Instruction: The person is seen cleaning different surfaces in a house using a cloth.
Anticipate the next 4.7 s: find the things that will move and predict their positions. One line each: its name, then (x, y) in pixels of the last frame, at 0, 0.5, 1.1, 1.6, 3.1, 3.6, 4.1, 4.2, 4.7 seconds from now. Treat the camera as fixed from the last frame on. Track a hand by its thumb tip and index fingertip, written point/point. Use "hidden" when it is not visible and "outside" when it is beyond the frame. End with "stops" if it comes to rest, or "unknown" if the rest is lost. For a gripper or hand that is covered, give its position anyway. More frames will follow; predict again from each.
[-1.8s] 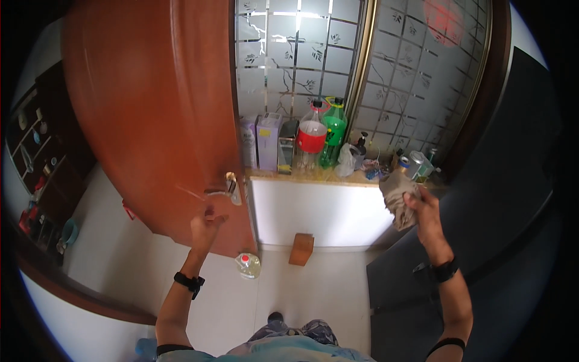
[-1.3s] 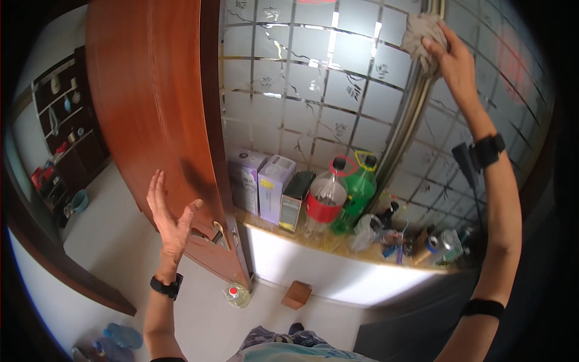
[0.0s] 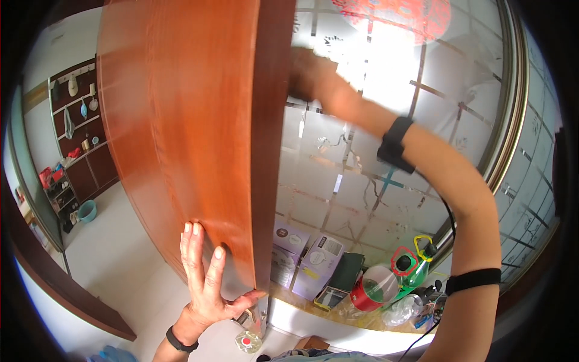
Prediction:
crumpled grey-beige cloth: (300, 74) hidden hidden hidden hidden (337, 204) (348, 214) (319, 210) (289, 196)
left hand: (265, 294)/(225, 247) (264, 297)/(226, 249) (267, 292)/(240, 242) (263, 289)/(231, 241) (256, 298)/(224, 254) (255, 288)/(220, 242) (267, 290)/(227, 241) stops
right hand: (307, 80)/(293, 64) outside (263, 137)/(253, 135) (409, 43)/(398, 24) (276, 4)/outside (359, 207)/(344, 212) (360, 220)/(348, 219) (326, 209)/(316, 207) (302, 202)/(299, 202)

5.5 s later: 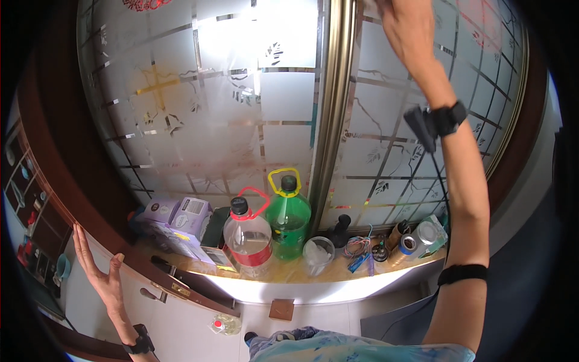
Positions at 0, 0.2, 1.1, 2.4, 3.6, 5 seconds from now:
crumpled grey-beige cloth: (375, 5) (372, 89) (441, 11) outside outside (454, 61)
left hand: (117, 253)/(80, 228) (108, 258)/(82, 238) (283, 158)/(273, 106) (345, 55)/outside (340, 8)/outside outside
right hand: (385, 5)/outside (372, 122)/(356, 98) (441, 34)/(439, 7) unknown

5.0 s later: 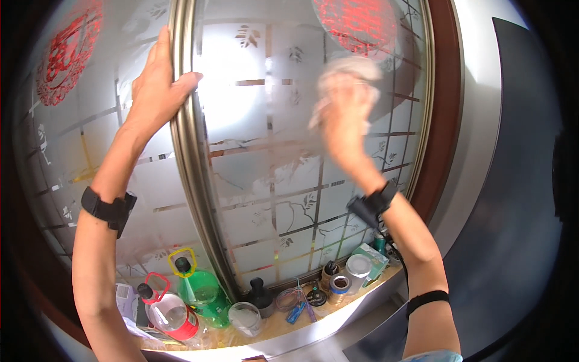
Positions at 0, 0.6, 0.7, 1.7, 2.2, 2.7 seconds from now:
crumpled grey-beige cloth: (346, 86) (370, 59) (269, 60) (427, 31) (415, 145) (390, 116)
left hand: (193, 72)/(164, 26) (200, 78)/(170, 30) (195, 77)/(164, 28) (178, 81)/(154, 45) (193, 71)/(172, 35) (187, 72)/(169, 36)
right hand: (329, 104)/(329, 76) (351, 76)/(352, 52) (289, 86)/(269, 66) (416, 26)/(417, 24) (408, 138)/(422, 136) (383, 125)/(389, 104)

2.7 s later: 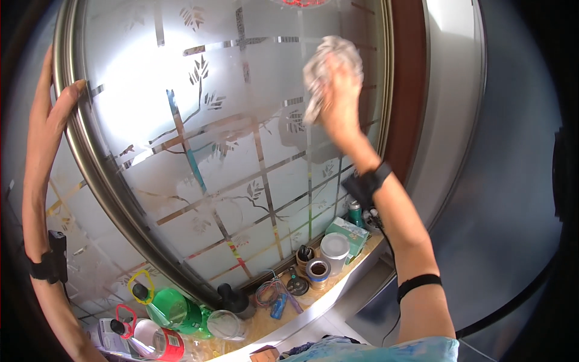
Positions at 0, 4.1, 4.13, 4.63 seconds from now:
crumpled grey-beige cloth: (330, 71) (270, 173) (266, 157) (175, 216)
left hand: (75, 86)/(59, 54) (86, 95)/(76, 36) (86, 95)/(76, 36) (80, 125)/(57, 65)
right hand: (323, 83)/(327, 57) (261, 185)/(276, 158) (253, 174)/(268, 142) (200, 227)/(186, 225)

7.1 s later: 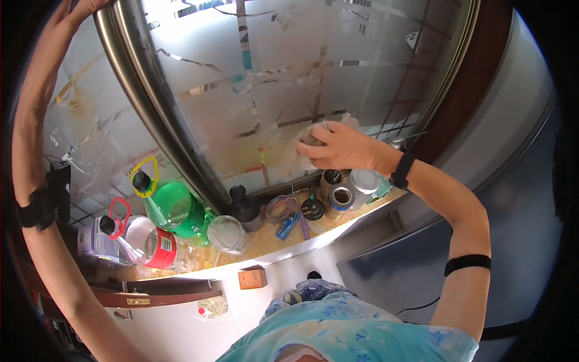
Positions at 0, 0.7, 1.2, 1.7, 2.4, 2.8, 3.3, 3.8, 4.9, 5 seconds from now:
crumpled grey-beige cloth: (324, 140) (396, 108) (425, 104) (202, 33) hidden outside (328, 4) (233, 155) (225, 151) (251, 166)
right hand: (323, 154)/(318, 155) (412, 120)/(401, 114) (421, 93)/(431, 87) (244, 24)/(198, 20) unknown

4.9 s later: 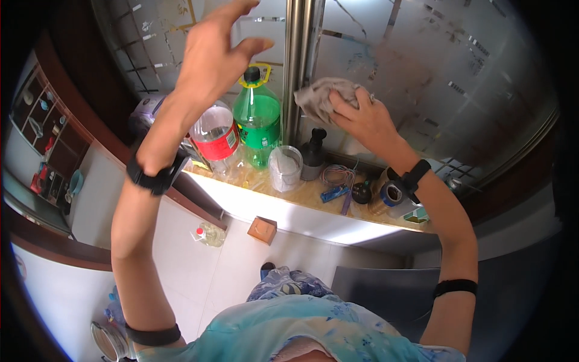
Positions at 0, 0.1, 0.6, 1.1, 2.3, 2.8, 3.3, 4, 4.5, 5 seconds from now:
crumpled grey-beige cloth: (326, 98) (336, 124) (401, 130) (395, 148) (127, 302) (103, 308) (119, 361) outside hidden hidden
left hand: (258, 40)/outside (234, 82)/(228, 48) (192, 179)/(187, 163) (274, 228)/(267, 205) (128, 303)/(127, 293) (98, 308)/(98, 302) outside/(125, 356) outside unknown
right hand: (352, 116)/(335, 109) (359, 134)/(347, 130) (422, 141)/(414, 141) (405, 167)/(414, 128) (118, 288)/(115, 288) (97, 302)/(103, 301) outside outside unknown

